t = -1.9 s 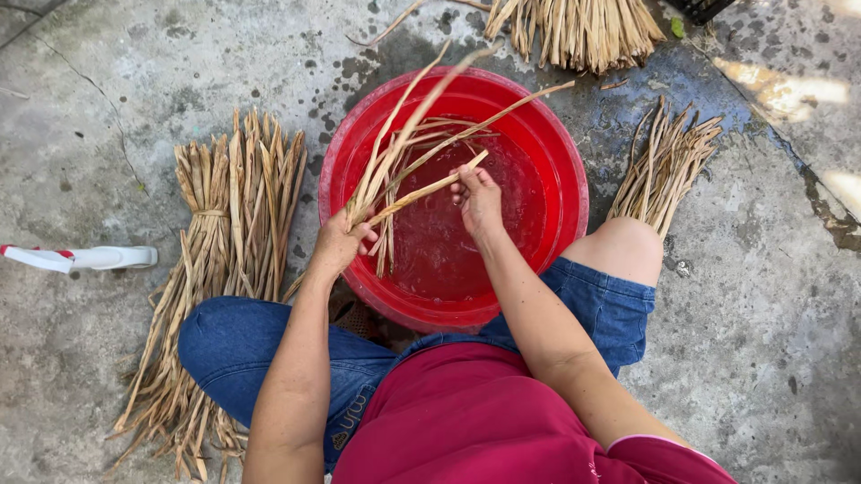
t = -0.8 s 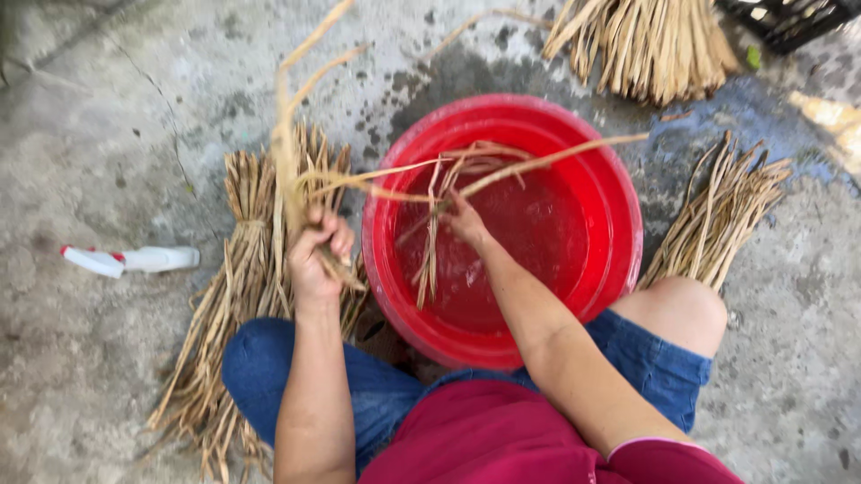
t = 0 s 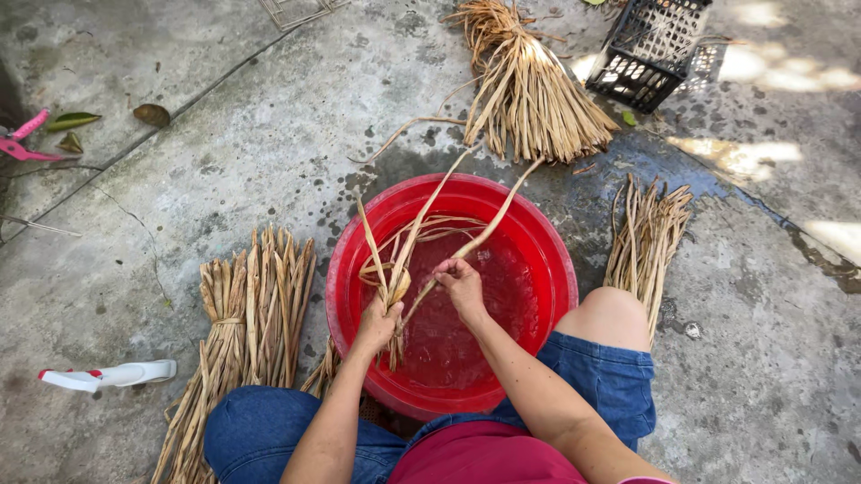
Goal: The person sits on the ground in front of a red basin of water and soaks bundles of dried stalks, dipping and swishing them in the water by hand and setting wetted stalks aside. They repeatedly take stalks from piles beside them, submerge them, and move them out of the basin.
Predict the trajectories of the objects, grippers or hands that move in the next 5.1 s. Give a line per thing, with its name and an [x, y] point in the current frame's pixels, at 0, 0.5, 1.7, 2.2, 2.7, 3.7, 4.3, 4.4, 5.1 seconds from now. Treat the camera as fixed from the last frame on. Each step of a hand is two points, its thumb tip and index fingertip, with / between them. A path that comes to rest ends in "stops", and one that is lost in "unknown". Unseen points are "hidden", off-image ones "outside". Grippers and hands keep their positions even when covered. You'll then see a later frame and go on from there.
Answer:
bunch of dried stalks: [400, 269] [398, 267] [332, 273] [344, 276] [370, 279] [398, 289] [299, 294] [327, 290] [365, 295]
left hand: [401, 302]/[397, 286] [408, 304]/[410, 308] [346, 301]/[350, 290] [361, 301]/[364, 298] [392, 311]/[392, 309] [424, 331]/[425, 339] [322, 328]/[331, 320] [340, 323]/[349, 312] [385, 329]/[390, 332]
right hand: [440, 273]/[442, 269] [438, 276]/[441, 278] [398, 322]/[405, 319] [461, 324]/[456, 326] [461, 309]/[461, 307] [422, 320]/[421, 324] [496, 246]/[487, 252] [450, 289]/[454, 290] [438, 311]/[437, 317]

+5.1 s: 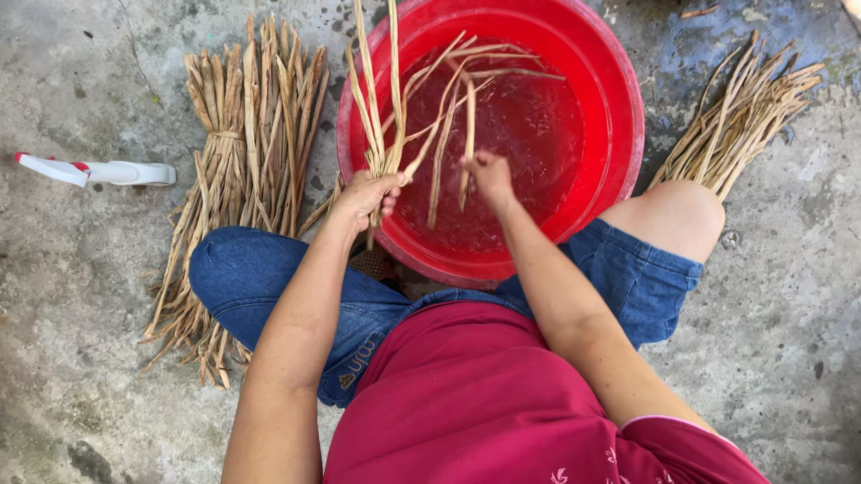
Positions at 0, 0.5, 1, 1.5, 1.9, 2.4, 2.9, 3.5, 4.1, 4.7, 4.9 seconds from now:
bunch of dried stalks: [382, 128] [419, 126] [313, 114] [390, 102] [414, 91] [448, 112] [412, 110] [451, 126] [464, 130] [425, 145] [445, 157]
left hand: [401, 173]/[405, 177] [418, 174]/[417, 172] [340, 153]/[350, 153] [404, 162]/[411, 158] [425, 162]/[417, 154] [437, 174]/[437, 160] [430, 166]/[437, 166] [449, 200]/[439, 185] [452, 197]/[441, 185] [448, 151]/[450, 156] [410, 100]/[412, 96]
right hand: [462, 163]/[459, 169] [439, 155]/[433, 160] [564, 77]/[551, 86] [440, 169]/[439, 171] [445, 165]/[443, 166] [502, 114]/[490, 119] [449, 142]/[436, 152] [471, 203]/[465, 199] [469, 211]/[472, 208] [447, 224]/[451, 224] [494, 208]/[493, 200]

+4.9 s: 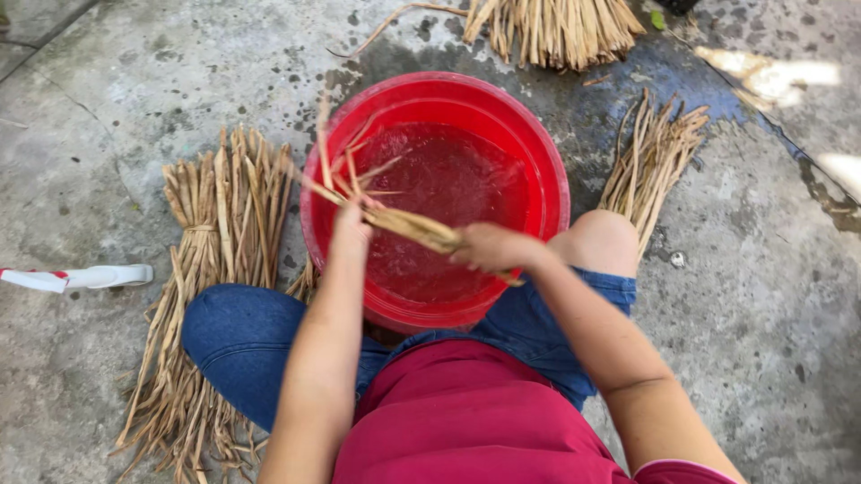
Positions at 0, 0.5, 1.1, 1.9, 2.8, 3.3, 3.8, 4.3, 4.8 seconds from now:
bunch of dried stalks: [404, 223] [805, 187] [627, 239] hidden hidden hidden hidden hidden hidden
bunch of dried stalks: [303, 282] [303, 282] [303, 282] [303, 282] [303, 282] [318, 241] [257, 250] [118, 249] [154, 306]
left hand: [366, 179]/[368, 176] [351, 126]/[363, 119] [340, 202]/[347, 199] [145, 214]/[153, 201] [300, 291]/[295, 289] [312, 280]/[304, 278] [277, 260]/[270, 256] [154, 243]/[140, 223] [311, 272]/[310, 238]
right hand: [453, 261]/[453, 254] [773, 172]/[769, 168] [599, 296]/[617, 288] [585, 283]/[611, 278] [627, 166]/[620, 153] [450, 271]/[443, 260] [464, 266]/[457, 254] [435, 254]/[425, 230] [351, 261]/[340, 176]

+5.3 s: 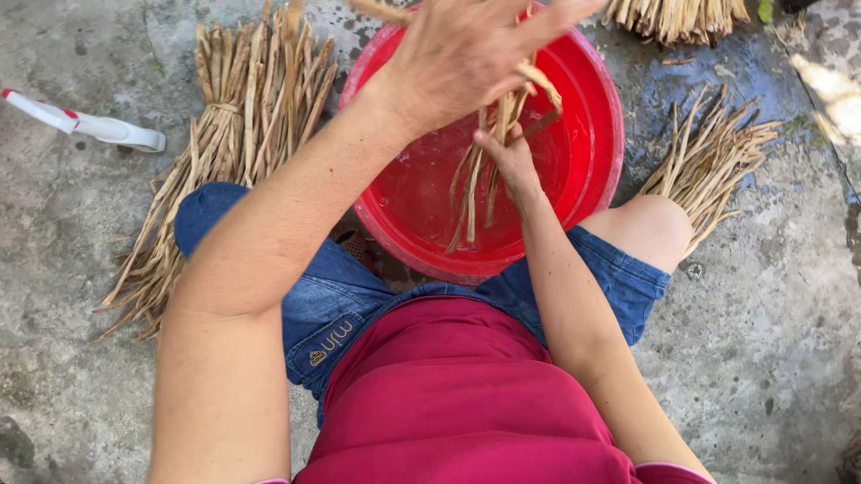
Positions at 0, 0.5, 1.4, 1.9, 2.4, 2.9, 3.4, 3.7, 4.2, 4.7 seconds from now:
bunch of dried stalks: [500, 121] [499, 137] [471, 149] [457, 144] [442, 144] [442, 139] [441, 125] [451, 126] [430, 108] [435, 134]
right hand: [482, 134]/[492, 120] [509, 162]/[520, 160] [454, 199]/[458, 192] [506, 128]/[516, 111] [476, 135]/[489, 132] [466, 203]/[469, 214] [454, 158]/[449, 165] [473, 153]/[468, 163] [539, 125]/[511, 129] [490, 149]/[481, 165]

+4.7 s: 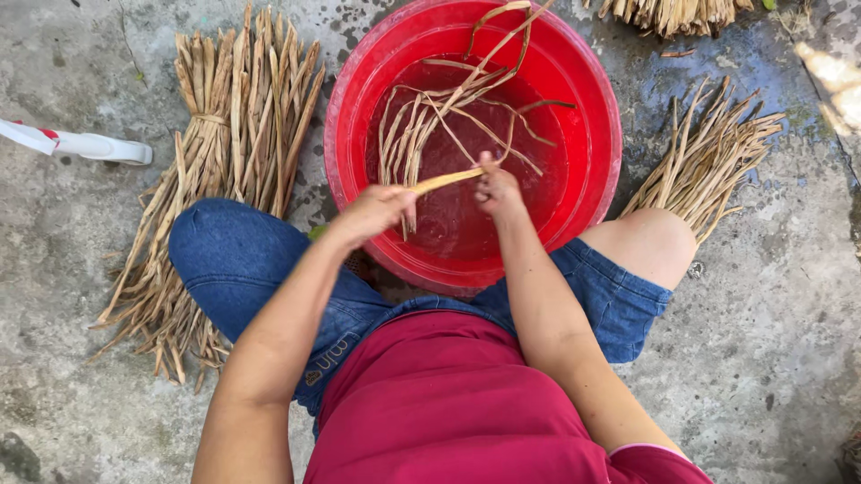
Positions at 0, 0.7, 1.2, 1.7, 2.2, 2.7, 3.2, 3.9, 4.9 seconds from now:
bunch of dried stalks: [428, 134] [429, 114] [439, 131] [456, 136] [444, 144] [434, 116] [438, 135] [445, 121] [435, 128]
left hand: [411, 194]/[410, 214] [338, 123]/[342, 117] [378, 136]/[387, 140] [417, 162]/[421, 163] [384, 175]/[388, 185] [308, 97]/[321, 92] [355, 118]/[359, 126] [411, 165]/[415, 167] [363, 172]/[372, 184]
right hand: [486, 148]/[476, 165] [371, 191]/[387, 173] [440, 205]/[447, 210] [427, 156]/[421, 157] [497, 137]/[492, 135] [442, 166]/[447, 159] [443, 207]/[443, 205] [427, 136]/[418, 147] [449, 114]/[433, 129]

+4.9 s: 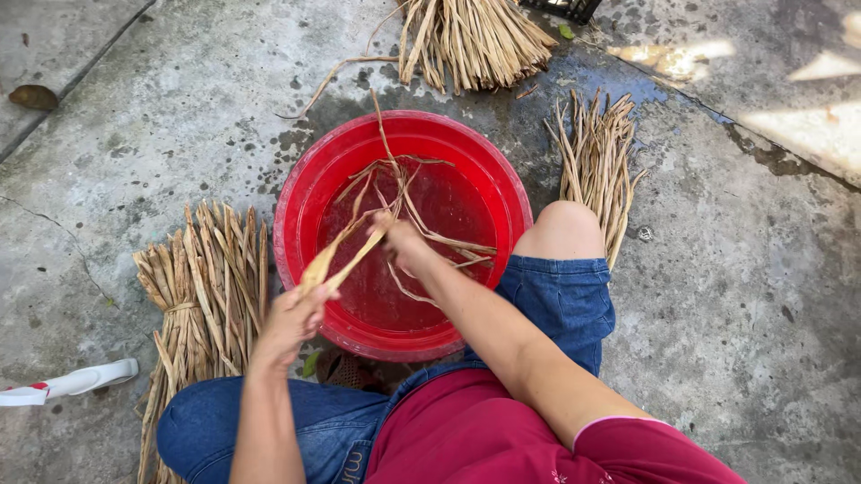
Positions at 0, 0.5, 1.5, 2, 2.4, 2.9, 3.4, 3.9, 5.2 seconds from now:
bunch of dried stalks: [370, 229] [337, 232] [348, 233] [291, 238] [273, 238] [336, 236] [321, 239] [246, 246] [276, 255]
left hand: [325, 290]/[337, 296] [264, 294]/[281, 300] [352, 276]/[348, 271] [279, 291]/[287, 277] [283, 275]/[291, 268] [351, 269]/[344, 260] [327, 282]/[326, 272] [258, 271]/[264, 262] [279, 287]/[282, 279]
right hand: [377, 213]/[371, 230] [456, 127]/[443, 139] [354, 257]/[346, 269] [435, 179]/[425, 189] [426, 236]/[434, 247] [385, 240]/[376, 244] [412, 195]/[407, 204] [442, 194]/[442, 201] [437, 129]/[432, 132]

